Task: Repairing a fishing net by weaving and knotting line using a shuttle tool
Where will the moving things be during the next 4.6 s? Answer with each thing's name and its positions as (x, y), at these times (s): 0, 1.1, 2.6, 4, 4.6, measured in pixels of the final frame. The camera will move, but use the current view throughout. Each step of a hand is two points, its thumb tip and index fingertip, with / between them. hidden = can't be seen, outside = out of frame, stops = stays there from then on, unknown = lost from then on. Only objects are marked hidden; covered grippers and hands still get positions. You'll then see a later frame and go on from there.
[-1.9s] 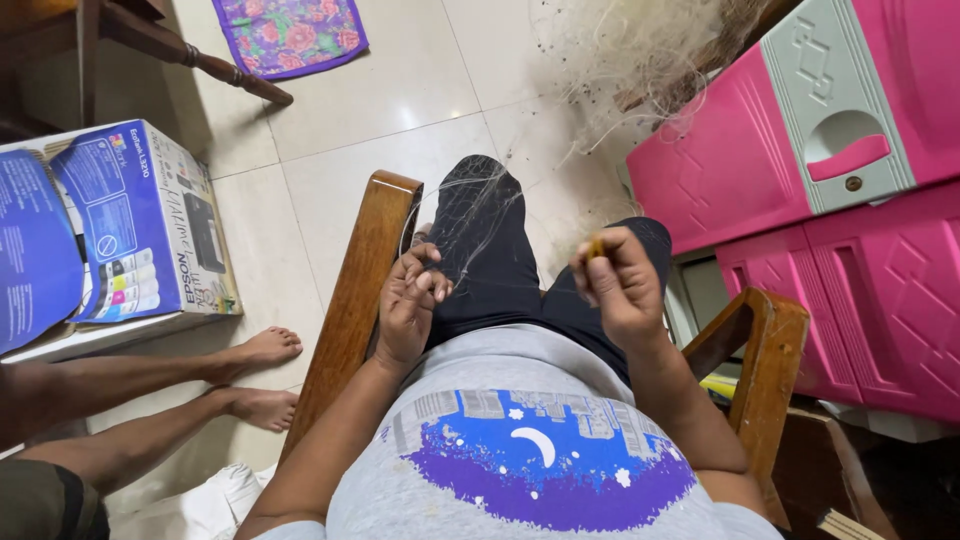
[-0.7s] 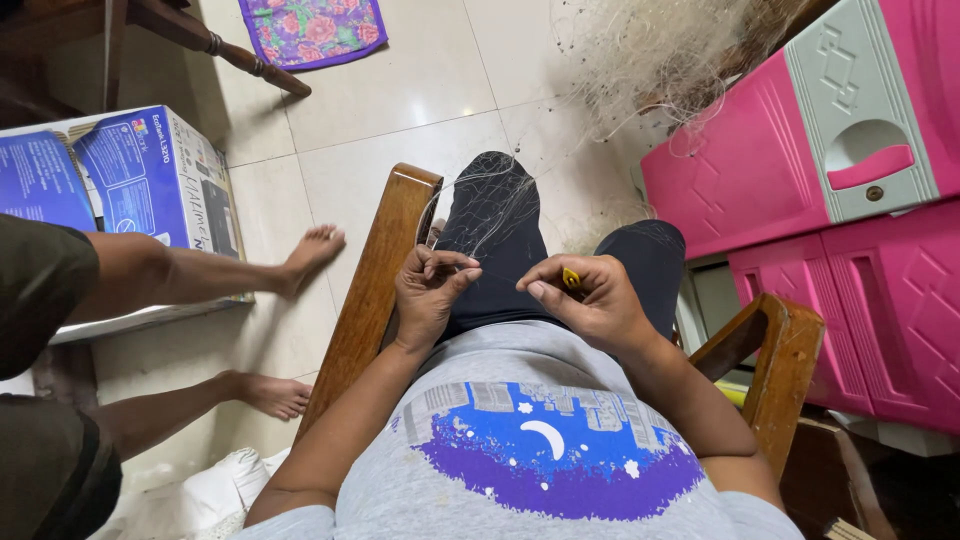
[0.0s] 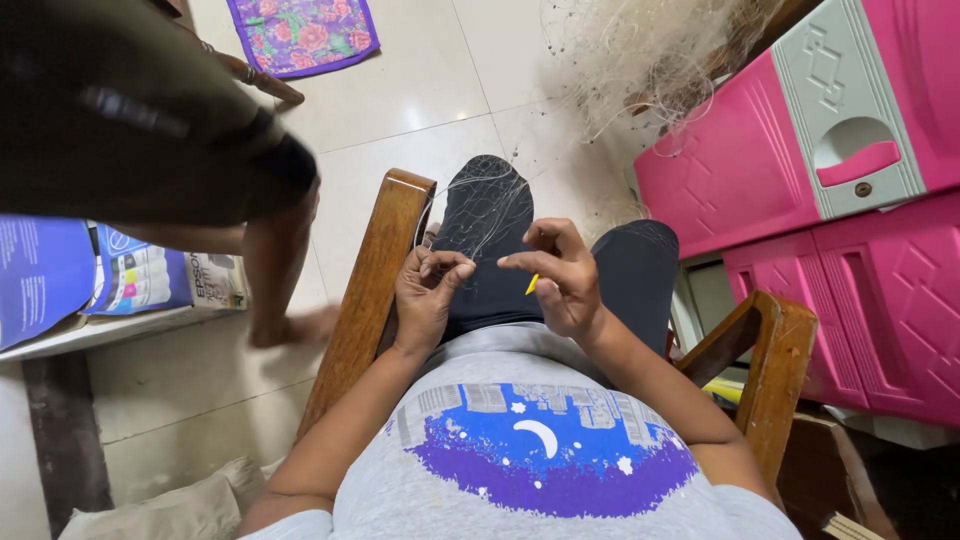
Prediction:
yellow netting shuttle: (535, 280) (504, 265) (579, 326) (600, 293) (537, 273)
left hand: (472, 263)/(435, 277) (486, 267)/(448, 270) (496, 266)/(455, 269) (501, 284)/(460, 277) (511, 286)/(468, 278)
right hand: (541, 281)/(502, 264) (479, 284)/(495, 266) (559, 323)/(544, 314) (558, 299)/(553, 289) (513, 267)/(507, 269)

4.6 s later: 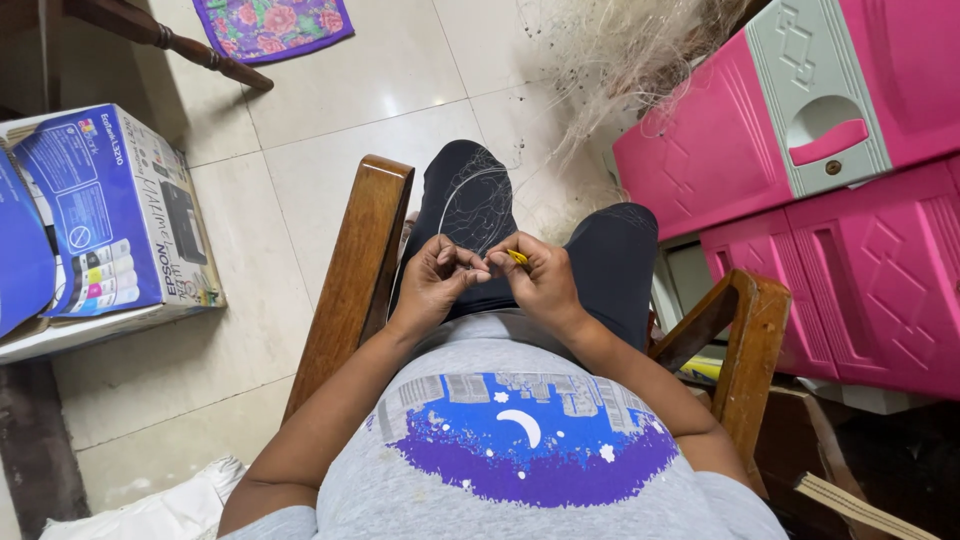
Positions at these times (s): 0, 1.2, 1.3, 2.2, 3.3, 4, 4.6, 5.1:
yellow netting shuttle: (518, 258) (600, 264) (601, 261) (552, 304) (492, 272) (493, 273) (486, 271) (490, 266)
left hand: (491, 273)/(447, 265) (483, 269)/(440, 264) (485, 273)/(443, 267) (495, 282)/(453, 280) (481, 268)/(450, 282) (464, 252)/(482, 254) (452, 239)/(456, 277) (463, 246)/(482, 273)
right hand: (492, 253)/(487, 255) (565, 256)/(551, 256) (567, 258)/(554, 256) (513, 301)/(500, 299) (502, 260)/(498, 268) (505, 260)/(501, 265) (506, 256)/(504, 252) (485, 265)/(483, 257)

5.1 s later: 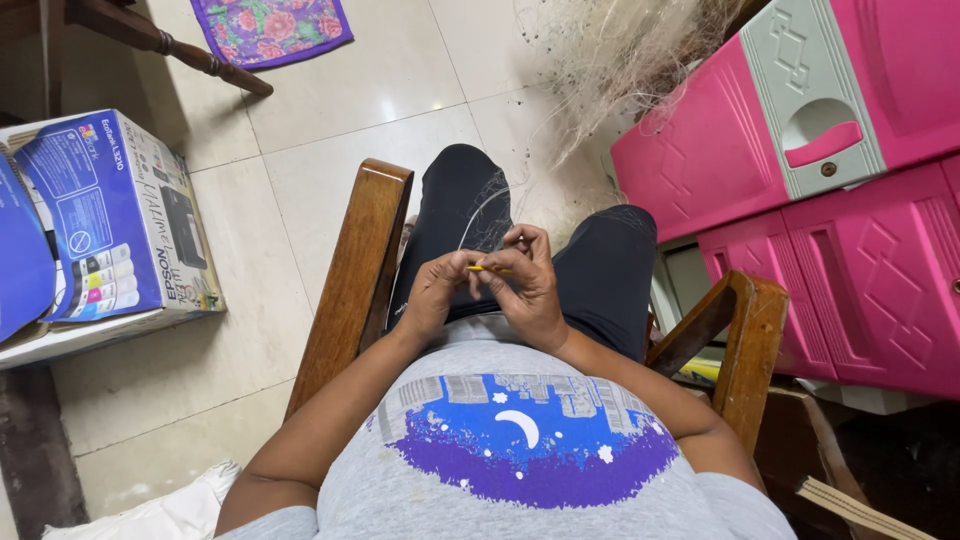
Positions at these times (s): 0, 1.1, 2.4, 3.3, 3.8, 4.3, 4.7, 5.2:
yellow netting shuttle: (489, 268) (608, 247) (516, 260) (589, 248) (548, 332) (601, 330) (578, 340) (575, 348)
left hand: (463, 249)/(481, 276) (479, 270)/(443, 287) (474, 260)/(450, 289) (459, 245)/(441, 278) (455, 242)/(433, 271) (459, 242)/(436, 268) (485, 260)/(471, 229) (457, 236)/(457, 239)
right hand: (484, 268)/(482, 260) (562, 263)/(566, 256) (500, 267)/(511, 259) (590, 258)/(585, 251) (529, 334)/(515, 326) (584, 334)/(587, 293) (563, 340)/(572, 348) (558, 345)/(571, 357)

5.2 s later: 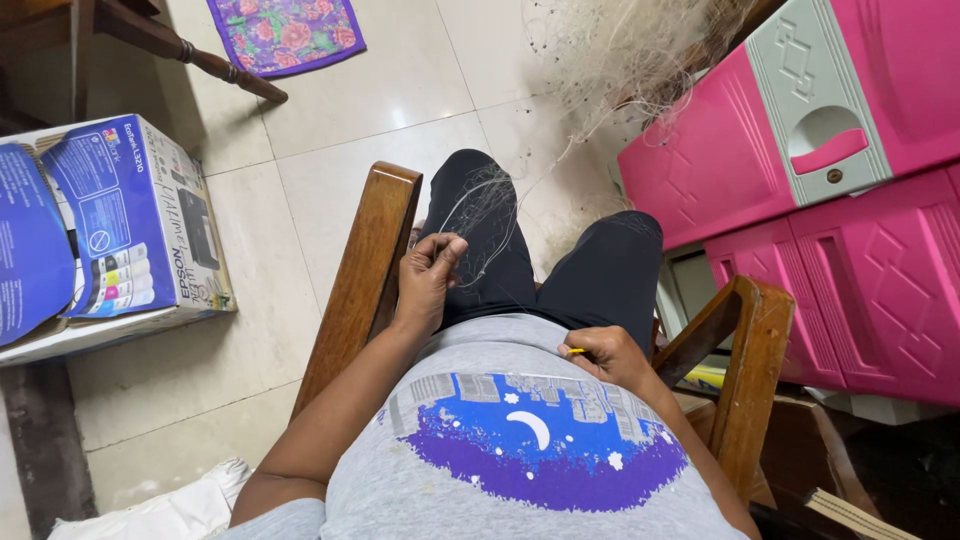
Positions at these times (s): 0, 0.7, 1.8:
yellow netting shuttle: (579, 351) (570, 249) (524, 231)
translucent nylon fishing net: (480, 214) (462, 218) (462, 226)
left hand: (463, 239)/(463, 242) (425, 243)/(437, 242) (425, 249)/(449, 248)
right hand: (562, 348)/(575, 361) (553, 249)/(536, 239) (508, 254)/(501, 258)

